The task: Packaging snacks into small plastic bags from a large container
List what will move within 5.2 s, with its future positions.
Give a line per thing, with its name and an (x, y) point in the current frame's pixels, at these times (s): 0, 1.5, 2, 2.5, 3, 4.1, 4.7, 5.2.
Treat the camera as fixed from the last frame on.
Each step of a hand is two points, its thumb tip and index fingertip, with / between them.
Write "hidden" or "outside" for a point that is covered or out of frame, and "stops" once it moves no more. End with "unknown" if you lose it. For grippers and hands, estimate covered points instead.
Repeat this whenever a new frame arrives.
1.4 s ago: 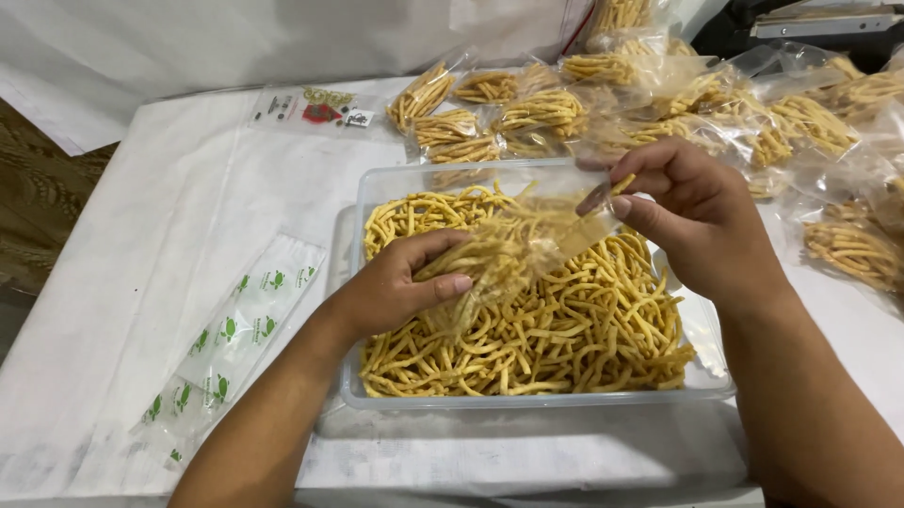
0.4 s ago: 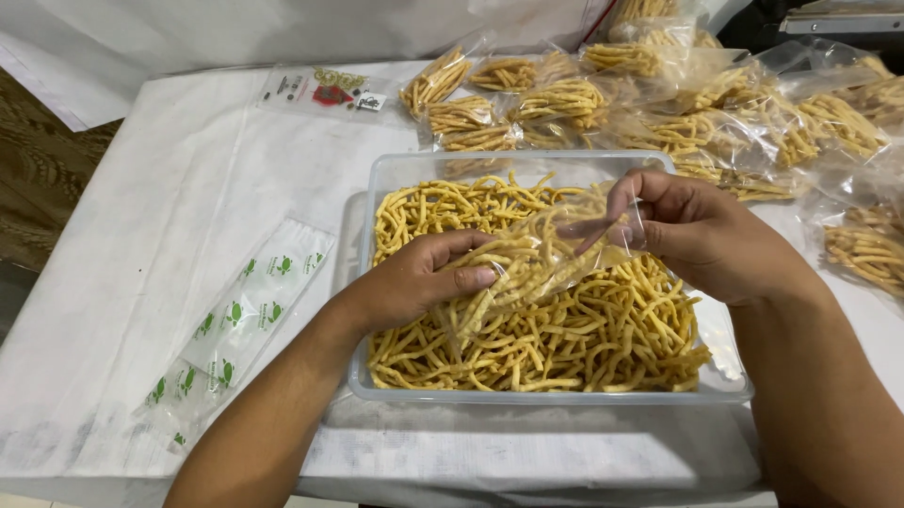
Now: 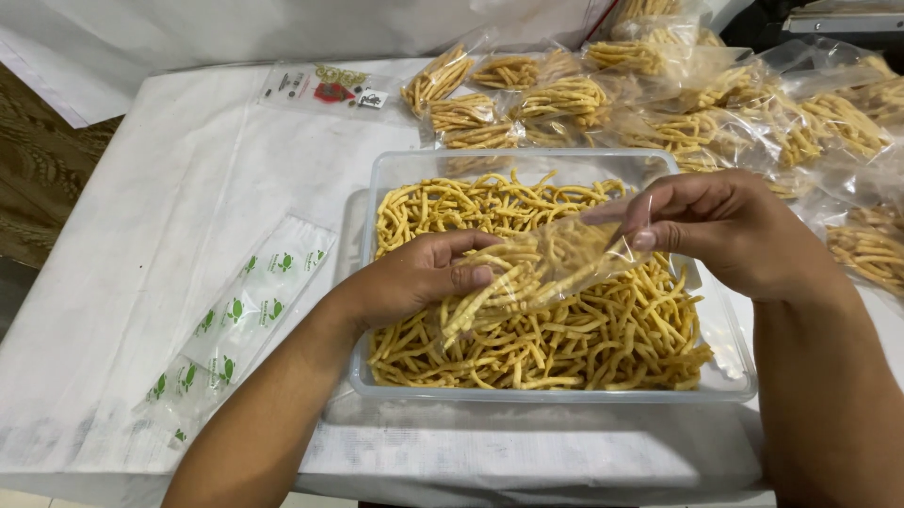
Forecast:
clear bag filled with snack sticks: (525, 271) (520, 279) (507, 281) (508, 276) (505, 281) (539, 270) (527, 286) (521, 285)
left hand: (489, 276)/(509, 249) (485, 260)/(510, 252) (482, 259)/(508, 250) (485, 258)/(509, 248) (488, 266)/(510, 245) (507, 330)/(534, 277) (516, 322)/(532, 299) (519, 302)/(534, 293)
right hand: (635, 237)/(628, 243) (632, 268)/(649, 270) (603, 277)/(588, 288) (596, 271)/(595, 268) (572, 273)/(560, 276) (608, 295)/(629, 284) (586, 296)/(543, 249) (582, 273)/(578, 278)

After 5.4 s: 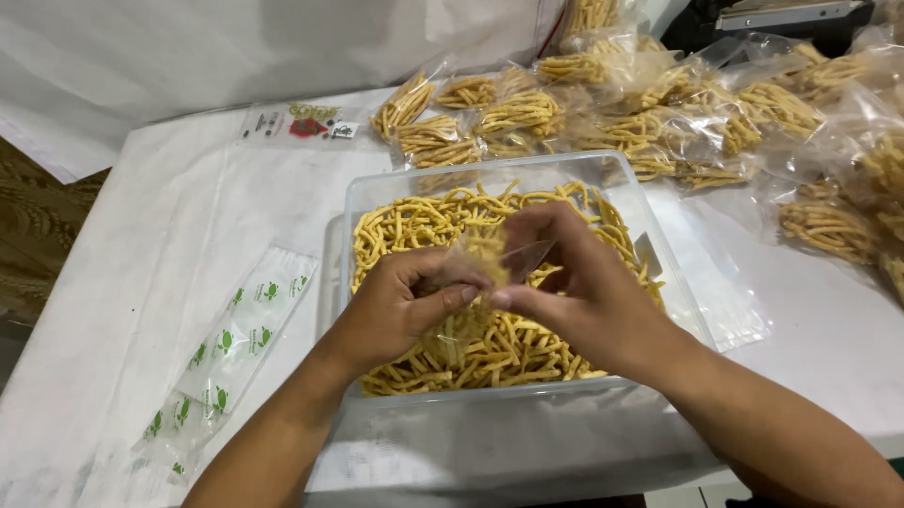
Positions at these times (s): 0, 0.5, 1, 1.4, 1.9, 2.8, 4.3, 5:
clear bag filled with snack sticks: (466, 294) (468, 286) (786, 85) (729, 73) stops
small clear plastic bag: hidden hidden hidden hidden (724, 270) (648, 140) (459, 339) (398, 195)
left hand: (478, 294)/(490, 284) (394, 211)/(420, 213) (429, 246)/(428, 228) (426, 244)/(427, 224) (427, 247)/(427, 228) (461, 282)/(458, 231) (475, 302)/(455, 296) (418, 237)/(399, 228)
right hand: (493, 300)/(507, 240) (503, 284)/(505, 291) (885, 56)/(862, 71) (799, 126)/(805, 117) (692, 234)/(693, 234) (676, 197)/(671, 183) (485, 315)/(493, 315) (605, 223)/(593, 215)

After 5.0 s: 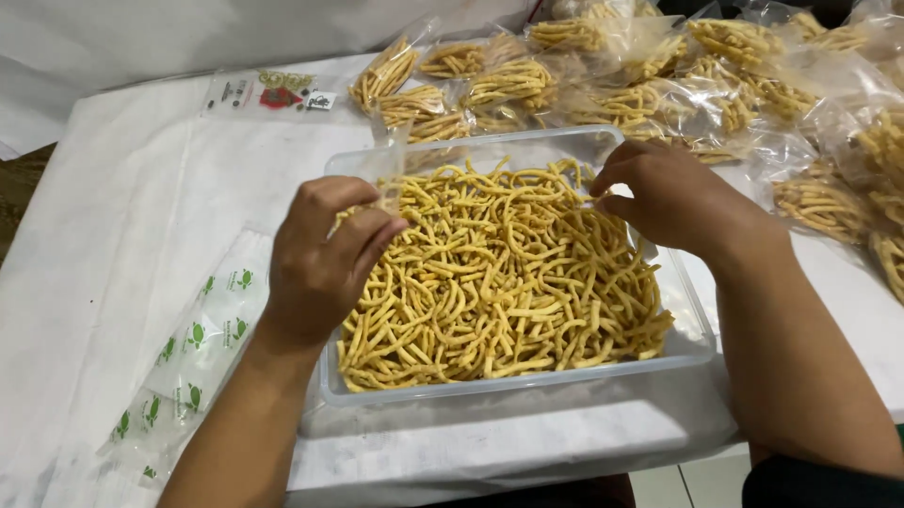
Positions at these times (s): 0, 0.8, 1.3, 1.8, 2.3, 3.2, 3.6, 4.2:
small clear plastic bag: (384, 176) (420, 189) stops
left hand: (407, 223)/(386, 214) (419, 225)/(406, 230) (421, 227)/(410, 231) (419, 227)/(408, 230) (417, 229)/(406, 233) (416, 225)/(405, 229) stops
right hand: (604, 205)/(591, 196) (578, 200)/(563, 170) (570, 197)/(564, 182) (602, 169)/(594, 166) (586, 171)/(578, 157) (602, 178)/(608, 177) (591, 184)/(600, 184) (643, 120)/(636, 115)

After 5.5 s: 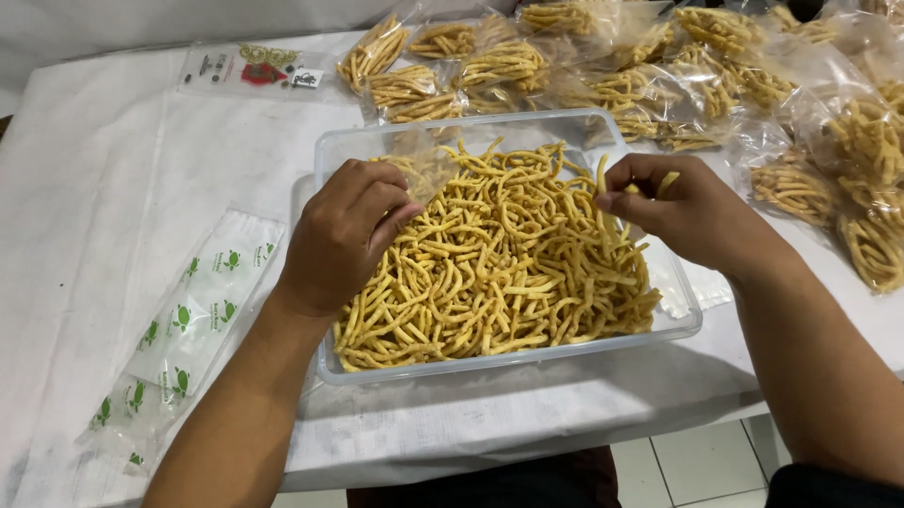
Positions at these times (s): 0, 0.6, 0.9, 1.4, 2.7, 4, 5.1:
small clear plastic bag: (421, 169) (422, 171) (421, 168) (419, 171) (418, 173) (414, 191) (410, 195)
bunch of yellow snack sticks: (621, 190) (583, 203) (592, 180) (607, 176) (568, 174) (441, 164) (402, 222)
left hand: (420, 206)/(403, 203) (419, 201)/(405, 209) (417, 202)/(402, 210) (414, 201)/(400, 209) (422, 211)/(407, 206) (419, 216)/(409, 204) (442, 116)/(422, 113)
right hand: (598, 201)/(602, 210) (567, 221)/(590, 223) (578, 204)/(575, 217) (585, 198)/(566, 207) (555, 169)/(529, 180) (420, 170)/(416, 191) (566, 268)/(568, 264)

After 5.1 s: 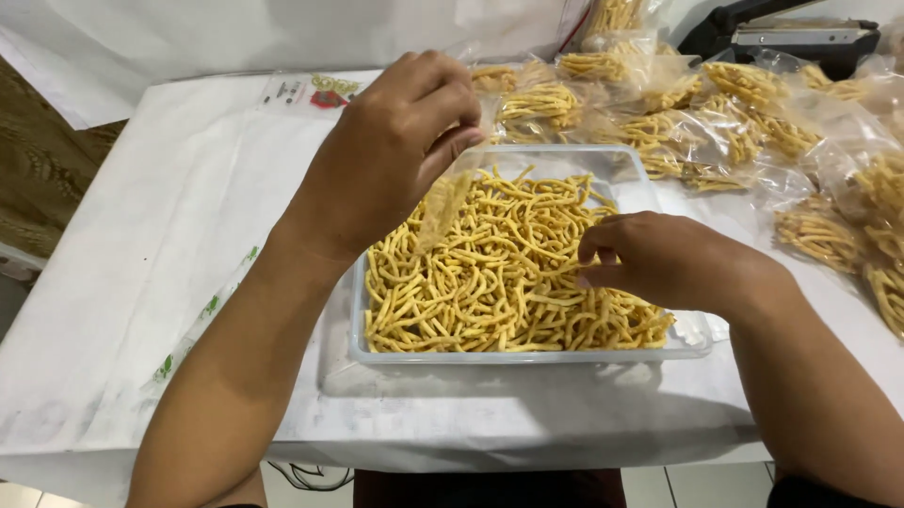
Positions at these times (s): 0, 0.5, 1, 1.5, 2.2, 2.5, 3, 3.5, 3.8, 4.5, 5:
small clear plastic bag: (449, 190) (500, 161) (517, 175) (504, 181) (483, 192) (468, 197) (432, 156) (457, 167) (455, 170) (472, 180) (464, 197)
bunch of yellow snack sticks: (441, 212) hidden hidden hidden hidden hidden (429, 174) hidden hidden hidden hidden
curved yellow snack stick: hidden hidden (581, 273) (617, 168) hidden hidden hidden hidden hidden hidden hidden
left hand: (480, 131)/(465, 127) (515, 164)/(501, 159) (519, 185)/(515, 182) (496, 198)/(500, 201) (481, 200)/(479, 197) (465, 189)/(466, 176) (423, 150)/(422, 143) (455, 174)/(450, 163) (448, 172)/(446, 162) (462, 189)/(460, 183) (457, 188)/(458, 180)
right hand: (580, 276)/(583, 276) (593, 290)/(590, 300) (582, 287)/(573, 292) (631, 179)/(649, 169) (482, 203)/(476, 197) (459, 178)/(459, 192) (535, 273)/(536, 271) (565, 198)/(568, 183) (556, 268)/(537, 253) (554, 116)/(580, 115) (460, 198)/(460, 194)

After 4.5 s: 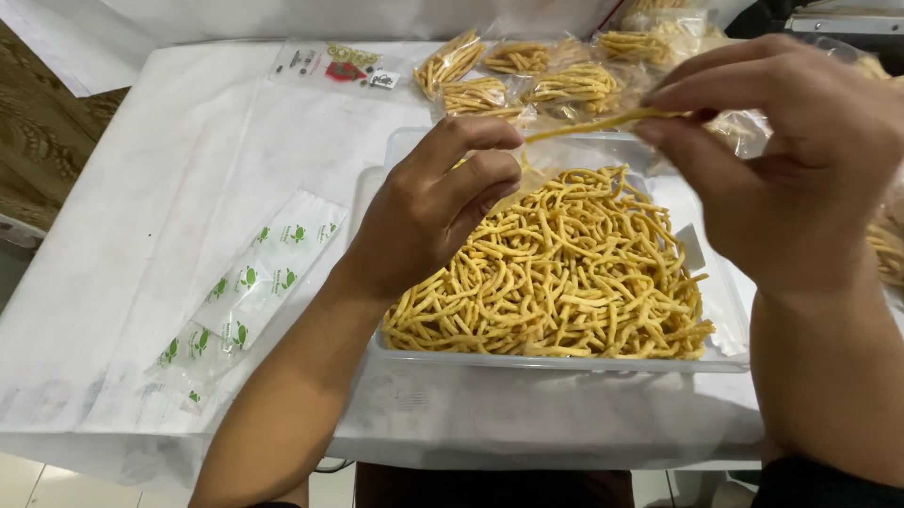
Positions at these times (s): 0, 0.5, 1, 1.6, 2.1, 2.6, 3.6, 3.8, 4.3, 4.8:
small clear plastic bag: (525, 172) (509, 190) (526, 150) (563, 189) (557, 191) (531, 176) (495, 178) (489, 168) (503, 163) (516, 174)
bunch of yellow snack sticks: hidden hidden (505, 159) (548, 204) (538, 220) (495, 209) (481, 180) (470, 171) (481, 174) (493, 182)
yellow snack stick: hidden hidden hidden hidden hidden hidden hidden hidden (682, 155) (655, 124)
left hand: (513, 181)/(511, 174) (506, 180)/(508, 171) (508, 219)/(517, 153) (510, 246)/(531, 193) (510, 255)/(516, 236) (497, 250)/(511, 242) (472, 206)/(477, 190) (476, 194)/(479, 180) (481, 188)/(486, 170) (482, 196)/(488, 183)
right hand: (626, 101)/(660, 103) (499, 189)/(500, 184) (585, 75)/(574, 90) (602, 167)/(602, 160) (583, 147)/(636, 166) (580, 137)/(625, 145) (576, 235)/(569, 239) (561, 243)/(566, 245) (666, 155)/(664, 166) (699, 112)/(700, 118)

